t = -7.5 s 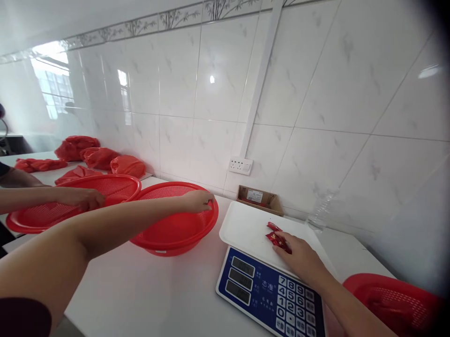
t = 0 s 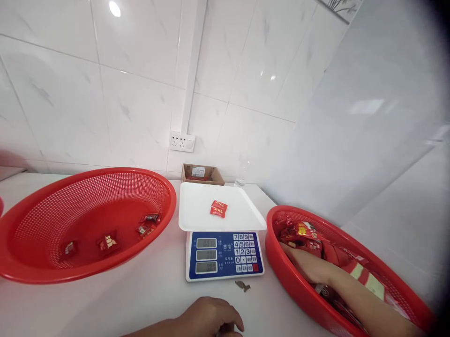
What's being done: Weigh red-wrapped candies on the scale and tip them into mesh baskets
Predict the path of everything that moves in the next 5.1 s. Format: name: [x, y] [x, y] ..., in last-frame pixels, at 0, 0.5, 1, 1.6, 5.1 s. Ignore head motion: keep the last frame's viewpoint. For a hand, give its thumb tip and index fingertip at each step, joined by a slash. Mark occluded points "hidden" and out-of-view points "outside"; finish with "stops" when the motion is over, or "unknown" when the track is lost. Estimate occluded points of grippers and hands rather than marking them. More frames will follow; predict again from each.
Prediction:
large red and yellow snack packet: [308, 235] [308, 235] [308, 235] [301, 233] [233, 212]

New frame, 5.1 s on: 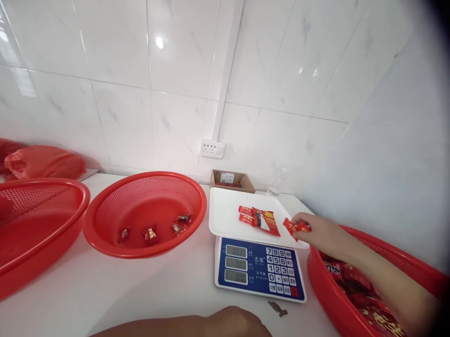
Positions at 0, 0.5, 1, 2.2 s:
small red candy packet: [292, 227] [254, 230] stops
right hand: [296, 232]/[291, 229] [263, 211]/[259, 201] [260, 207]/[255, 201] unknown

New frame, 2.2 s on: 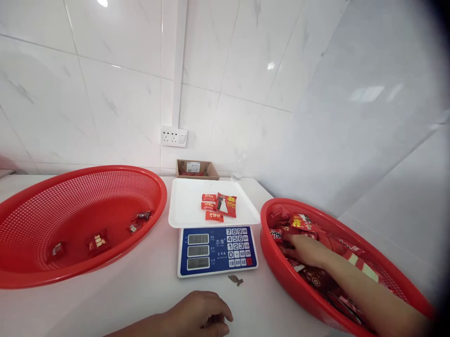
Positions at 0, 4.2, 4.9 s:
left hand: [225, 332]/[234, 324] [226, 336]/[234, 328] [222, 225]/[218, 216]

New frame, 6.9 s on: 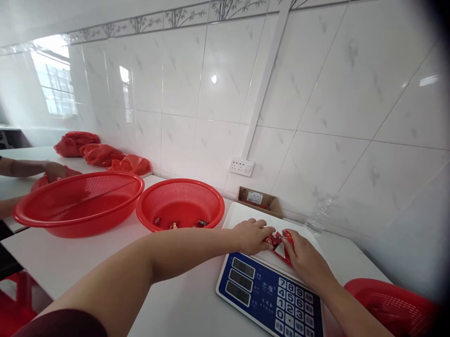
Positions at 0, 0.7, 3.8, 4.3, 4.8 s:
round red mesh basket: [181, 206] [181, 206] [151, 183] [180, 205] [180, 208]
dark red patterned candy packet: [273, 240] [265, 243] [261, 237] stops
small red candy packet: [288, 236] [287, 239] [300, 236] stops
left hand: [276, 249]/[276, 231] [271, 251]/[263, 235] [176, 199]/[172, 194] [195, 234]/[198, 226] [248, 242]/[250, 225]
right hand: [284, 237]/[281, 234] [282, 238]/[280, 235] [292, 233]/[293, 229] stops

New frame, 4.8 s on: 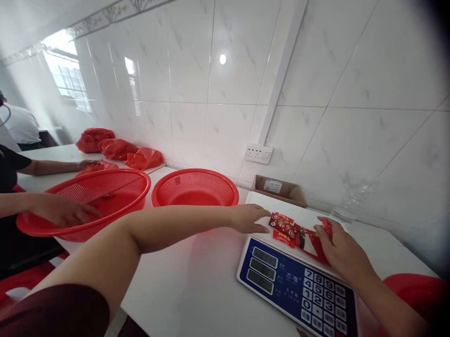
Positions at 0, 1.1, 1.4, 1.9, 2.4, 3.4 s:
large red and yellow snack packet: [313, 244] [313, 244] [313, 244] [313, 244] [320, 247] [247, 186]
small red candy packet: [285, 218] [285, 218] [285, 218] [290, 225] [197, 213] [197, 213]
dark red patterned candy packet: [283, 227] [225, 184] [220, 202] stops
small red candy packet: [327, 227] [349, 225] [348, 225] [348, 225] [357, 224] [334, 226]
left hand: [271, 232]/[271, 215] [225, 188]/[232, 184] [222, 196]/[226, 184] [277, 227]/[293, 223] [325, 240]/[307, 221] [246, 191]/[245, 180]
right hand: [318, 225]/[318, 219] [337, 222]/[334, 216] [336, 222]/[333, 216] [337, 221]/[334, 216] [345, 221]/[336, 220] [324, 221]/[321, 216]

